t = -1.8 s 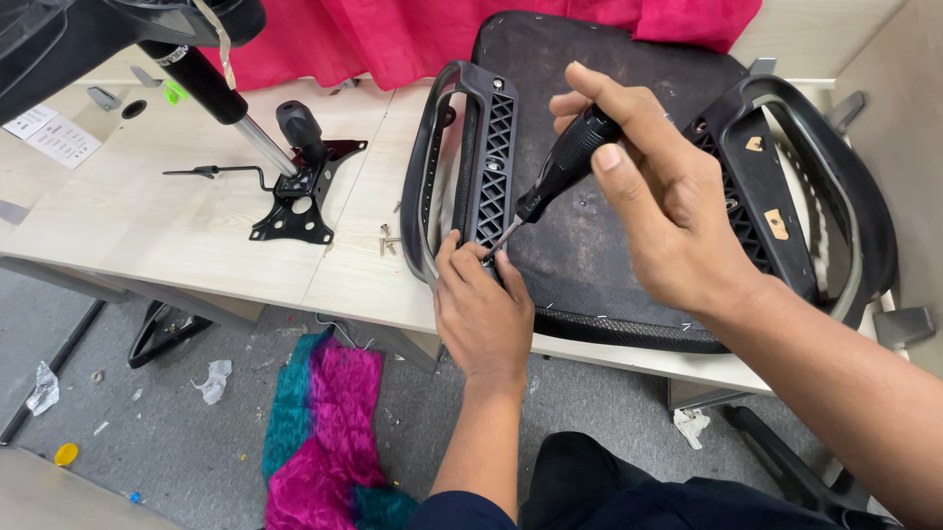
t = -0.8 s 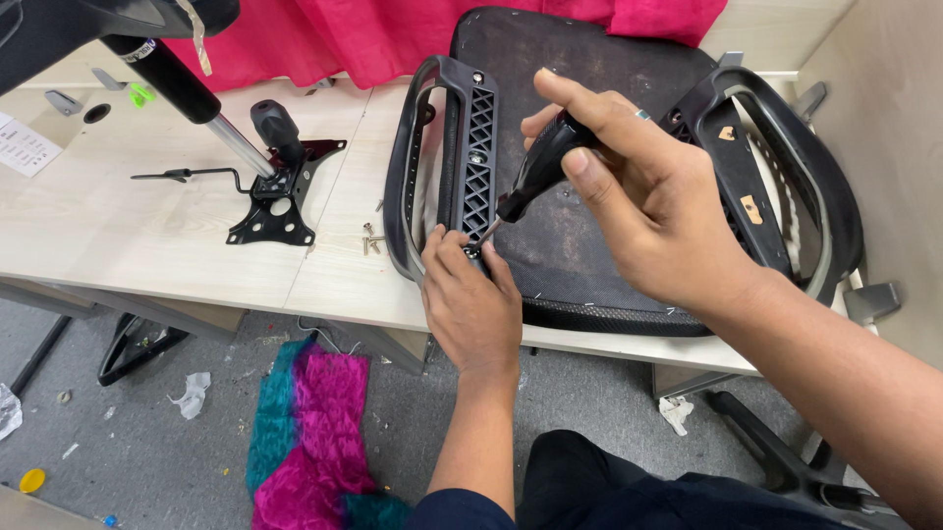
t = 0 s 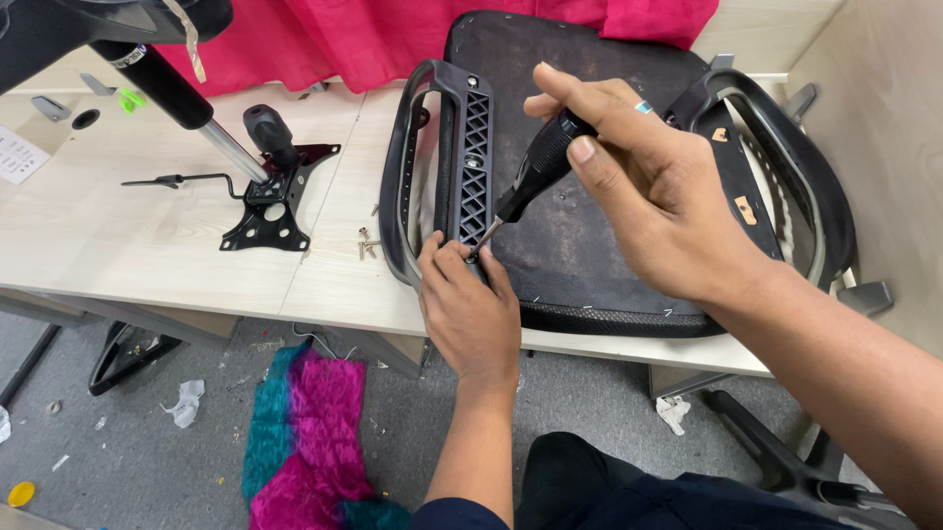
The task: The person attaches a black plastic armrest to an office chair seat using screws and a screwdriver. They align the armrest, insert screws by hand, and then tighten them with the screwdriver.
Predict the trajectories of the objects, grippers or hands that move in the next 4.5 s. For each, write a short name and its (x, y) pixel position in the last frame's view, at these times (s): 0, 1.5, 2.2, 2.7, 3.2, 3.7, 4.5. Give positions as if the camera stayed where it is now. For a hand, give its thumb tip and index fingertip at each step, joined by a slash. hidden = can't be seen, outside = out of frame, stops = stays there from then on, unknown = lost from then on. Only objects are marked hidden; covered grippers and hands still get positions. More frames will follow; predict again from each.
black-handled screwdriver: (536, 171) (557, 187) (546, 190) (548, 186) (550, 187) (555, 195) (567, 217)
left hand: (483, 249)/(463, 251) (485, 254)/(461, 250) (496, 251)/(441, 232) stops
right hand: (580, 159)/(555, 84) (551, 189)/(568, 169) (530, 213)/(532, 170) (539, 217)/(526, 164) (560, 206)/(558, 183) (560, 220)/(536, 182) (586, 232)/(542, 208)

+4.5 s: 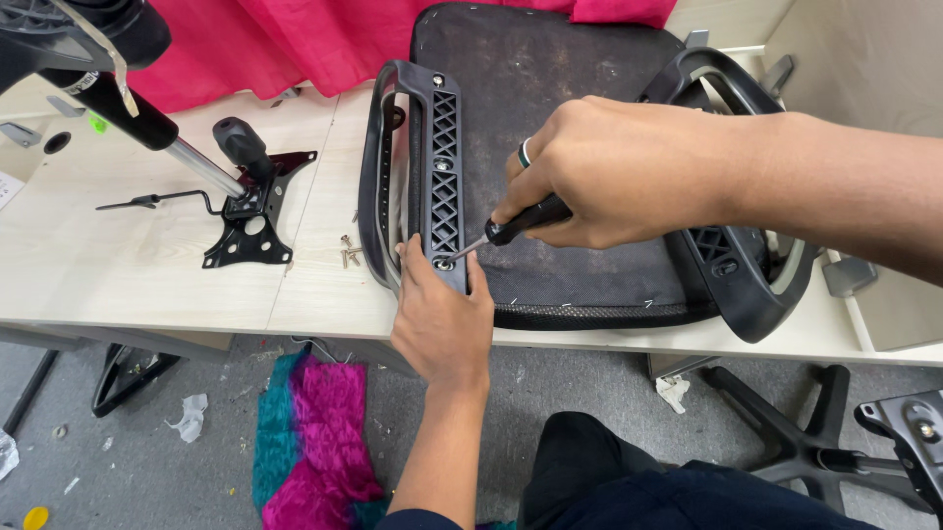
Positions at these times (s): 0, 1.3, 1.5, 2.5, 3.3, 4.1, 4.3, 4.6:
black-handled screwdriver: (525, 221) (517, 234) (515, 240) (529, 245) (489, 220) (465, 237) (467, 232) (477, 233)
right hand: (545, 235)/(500, 214) (551, 251)/(498, 207) (556, 225)/(479, 215) (538, 257)/(508, 232) (505, 232)/(486, 213) (465, 245)/(471, 247) (491, 232)/(510, 243) (517, 241)/(510, 195)

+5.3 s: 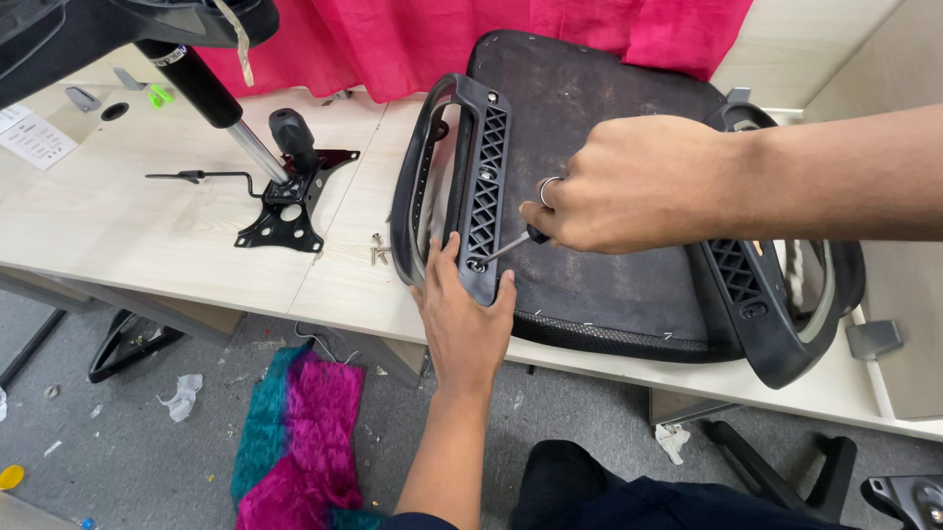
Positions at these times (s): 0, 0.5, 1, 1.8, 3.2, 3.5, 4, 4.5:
black-handled screwdriver: (536, 233) (527, 238) (533, 226) (512, 221) (489, 238) (496, 224) (503, 220) (508, 220)
left hand: (508, 277)/(451, 237) (497, 267)/(443, 238) stops
right hand: (564, 211)/(520, 190) (573, 218)/(552, 199) (533, 247)/(581, 211) (552, 209)/(535, 190) (535, 199)/(537, 186) (528, 214)/(529, 185) (520, 224)/(541, 199) (536, 230)/(535, 194)

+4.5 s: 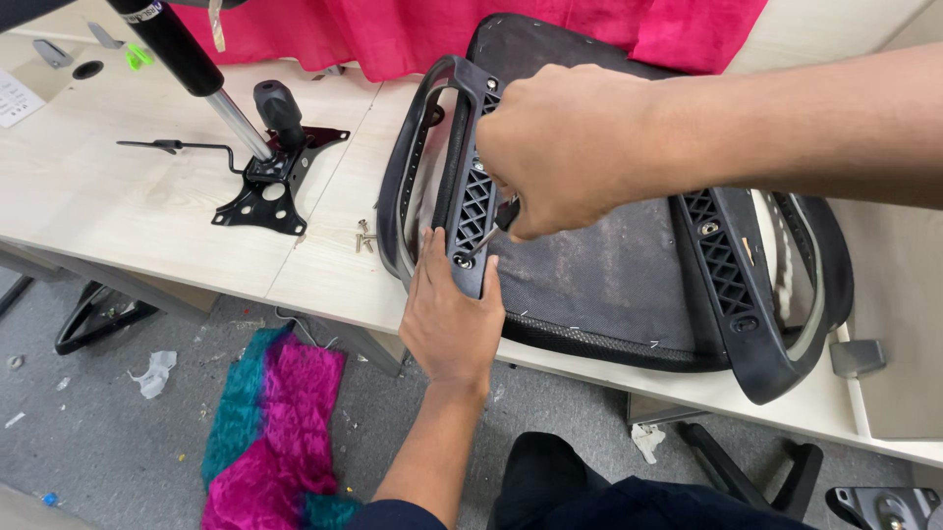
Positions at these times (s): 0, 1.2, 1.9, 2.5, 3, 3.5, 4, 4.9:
black-handled screwdriver: (507, 215) (490, 224) (499, 208) (517, 217) (520, 224) (528, 225) (529, 228) (500, 228)
right hand: (535, 228)/(537, 191) (544, 190)/(527, 180) (510, 223)/(529, 193) (564, 186)/(501, 185) (561, 204)/(517, 187) (538, 247)/(556, 213) (563, 215)/(530, 199) (540, 196)/(537, 186)

